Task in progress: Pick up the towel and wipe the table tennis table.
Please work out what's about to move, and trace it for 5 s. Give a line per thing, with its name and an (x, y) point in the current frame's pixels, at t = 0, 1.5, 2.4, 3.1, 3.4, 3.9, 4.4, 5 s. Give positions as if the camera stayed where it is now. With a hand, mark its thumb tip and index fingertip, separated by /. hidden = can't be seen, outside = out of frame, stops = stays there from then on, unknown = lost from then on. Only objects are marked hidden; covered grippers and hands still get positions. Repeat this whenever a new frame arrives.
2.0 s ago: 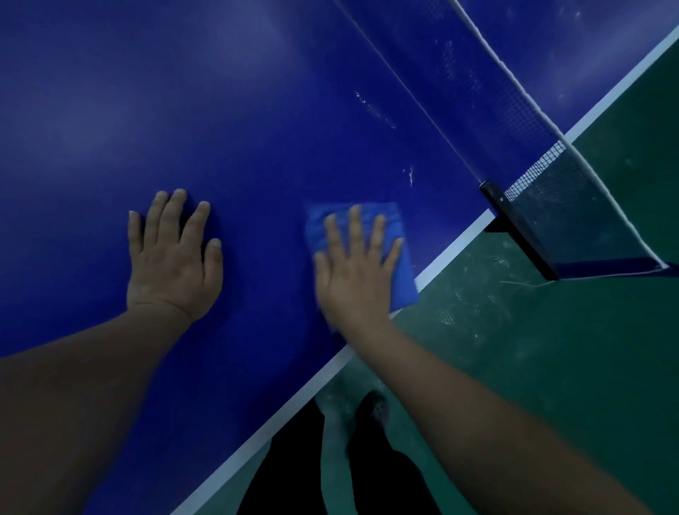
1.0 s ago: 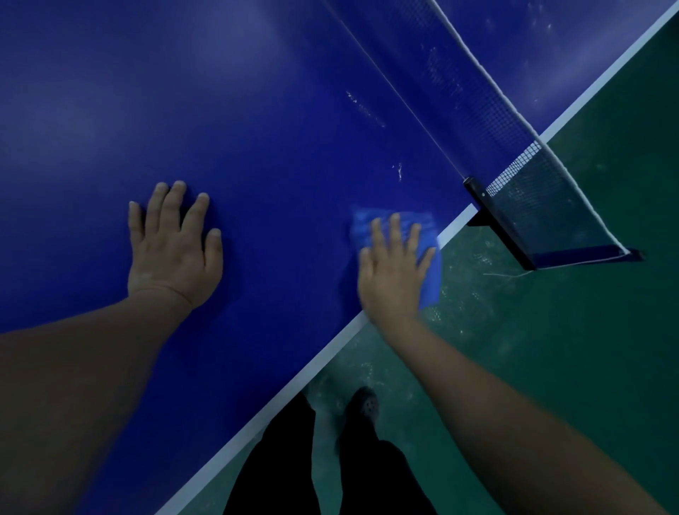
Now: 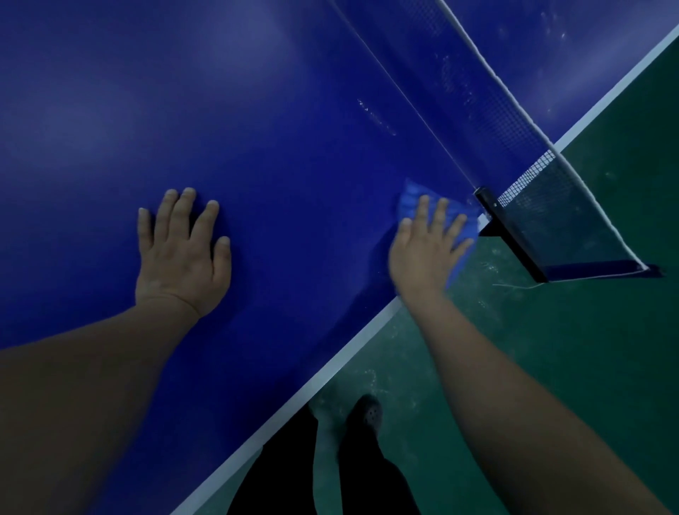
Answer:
blue towel: (435, 231) (369, 263) (333, 290) (324, 184) (257, 63) outside outside outside
left hand: (222, 236)/(204, 203) (221, 236)/(205, 203) (219, 236)/(202, 203) (218, 227)/(202, 200) (159, 78)/(127, 54) (169, 71)/(140, 48) stops
right hand: (409, 220)/(428, 198) (341, 277)/(338, 247) (299, 309)/(291, 276) (295, 207)/(278, 180) (222, 83)/(201, 52) outside outside outside

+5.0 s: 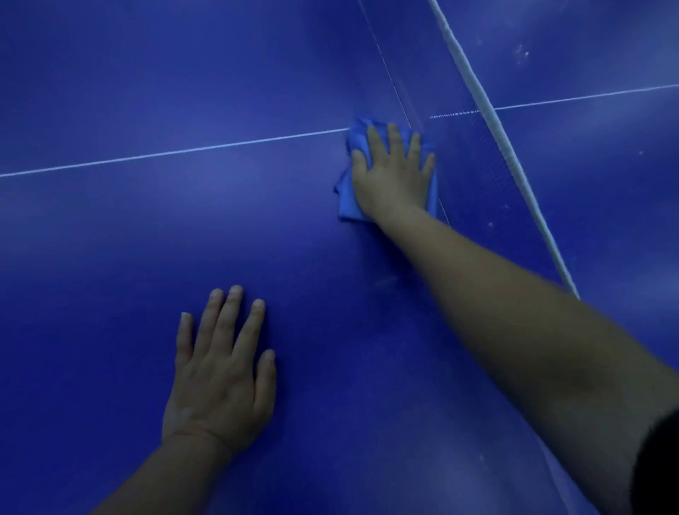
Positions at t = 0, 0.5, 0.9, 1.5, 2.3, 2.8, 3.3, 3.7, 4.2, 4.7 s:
blue towel: (388, 172) (403, 273) (479, 448) (447, 439) (445, 359) outside outside outside outside outside
left hand: (266, 352)/(253, 304) (267, 349)/(252, 303) (267, 349)/(251, 301) (266, 348)/(252, 300) (270, 379)/(251, 324) outside/(341, 445) outside/(354, 465) outside/(355, 464) stops
right hand: (359, 154)/(374, 130) (371, 252)/(387, 219) (443, 426)/(453, 384) (410, 435)/(395, 392) (415, 343)/(426, 301) (471, 490)/(493, 446) outside outside outside outside

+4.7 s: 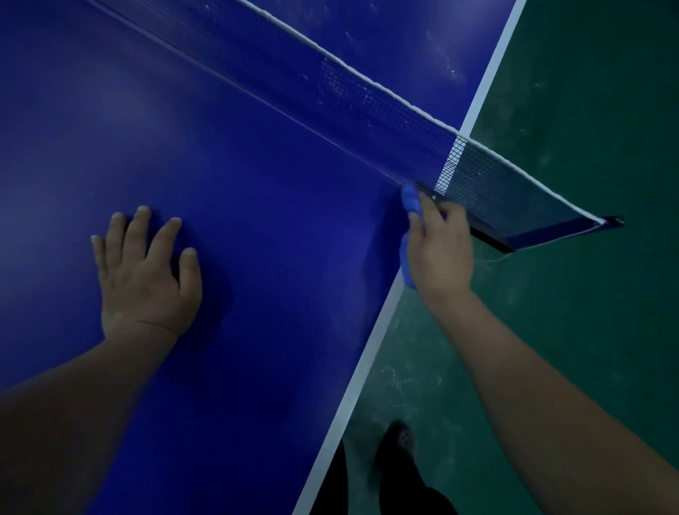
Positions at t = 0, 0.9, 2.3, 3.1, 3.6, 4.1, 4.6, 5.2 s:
blue towel: (416, 236) (355, 354) (363, 227) (380, 233) (310, 257) (318, 287) (308, 442) (297, 441)
left hand: (185, 248)/(168, 220) (183, 248)/(168, 219) (300, 382)/(273, 354) (310, 504)/(257, 501) outside outside outside outside
right hand: (416, 217)/(423, 198) (317, 366)/(312, 352) (341, 204)/(346, 180) (354, 220)/(353, 207) (278, 256)/(270, 223) (285, 300)/(260, 273) (293, 485)/(256, 469) (282, 482)/(249, 463)

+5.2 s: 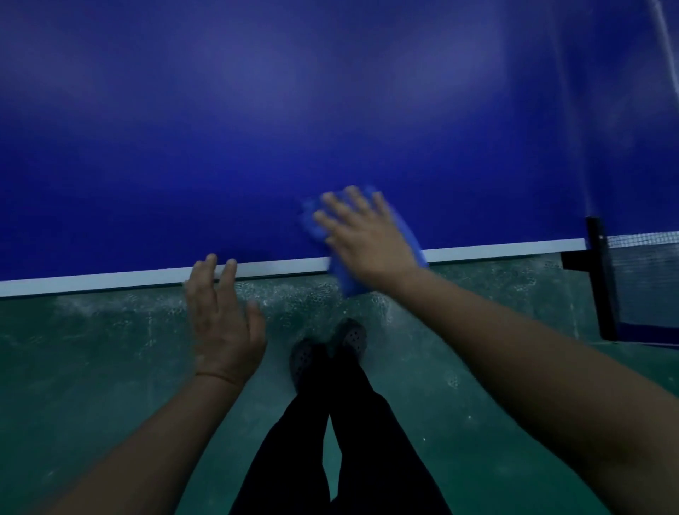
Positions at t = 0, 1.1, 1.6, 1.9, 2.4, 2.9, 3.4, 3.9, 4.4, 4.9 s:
blue towel: (361, 239) (537, 365) outside outside outside (651, 83) (636, 200) (634, 199) (640, 218) (632, 197)
left hand: (250, 299)/(230, 264) (473, 343)/(475, 314) outside/(675, 429) outside outside (667, 254)/(620, 242) (653, 265)/(608, 263) (657, 265)/(607, 265) (675, 260)/(615, 263) outside/(624, 263)
right hand: (334, 241)/(325, 218) (557, 343)/(557, 335) outside outside outside (655, 74)/(631, 62) (644, 224)/(604, 214) (639, 227)/(599, 218) (644, 248)/(605, 240) (625, 217)/(591, 195)

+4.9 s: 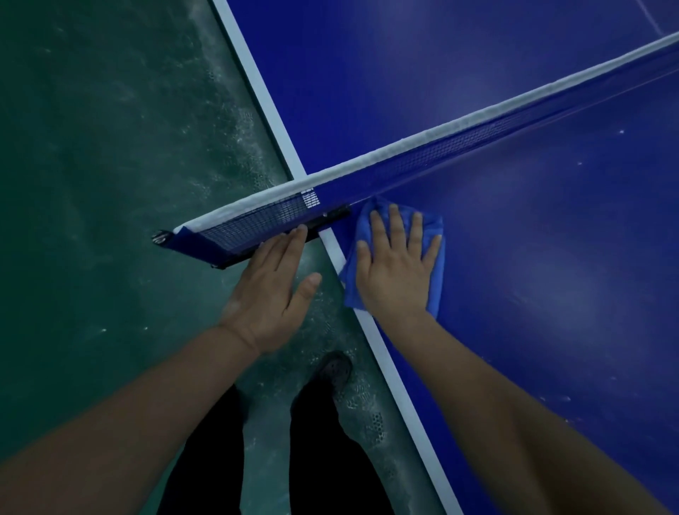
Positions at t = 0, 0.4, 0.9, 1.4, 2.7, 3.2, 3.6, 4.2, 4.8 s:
blue towel: (395, 257) (358, 268) (563, 278) (592, 294) (444, 385) (441, 401) (444, 373) (482, 315) (428, 365)
left hand: (315, 272)/(299, 226) (318, 271)/(299, 230) (398, 272)/(401, 237) (401, 273)/(415, 243) (405, 270)/(425, 234) (404, 272)/(424, 240) (403, 270)/(420, 239) stops
right hand: (364, 243)/(379, 214) (320, 279)/(315, 243) (558, 256)/(577, 241) (583, 272)/(600, 255) (431, 352)/(460, 336) (423, 367)/(448, 347) (434, 340)/(462, 329) (477, 282)/(507, 272) (411, 337)/(436, 317)

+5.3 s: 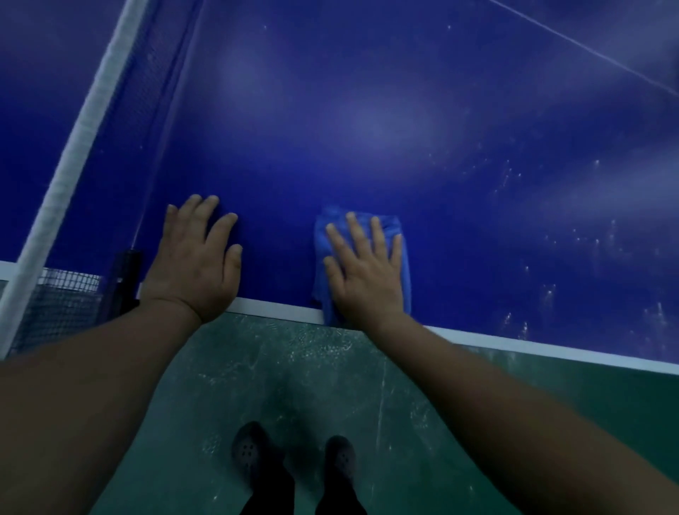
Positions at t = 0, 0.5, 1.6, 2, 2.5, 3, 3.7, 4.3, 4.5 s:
blue towel: (362, 265) (296, 207) (268, 49) outside outside outside outside (429, 0) outside
left hand: (236, 244)/(223, 215) (236, 241)/(213, 206) (265, 123)/(228, 99) (257, 67)/(231, 40) (256, 90)/(233, 61) (254, 93)/(230, 67) (254, 88)/(231, 71) (256, 81)/(230, 66) (255, 77)/(230, 60)
right hand: (329, 257)/(334, 225) (269, 222)/(248, 196) (258, 68)/(225, 59) (256, 3)/outside (257, 9)/(235, 3) outside outside outside outside

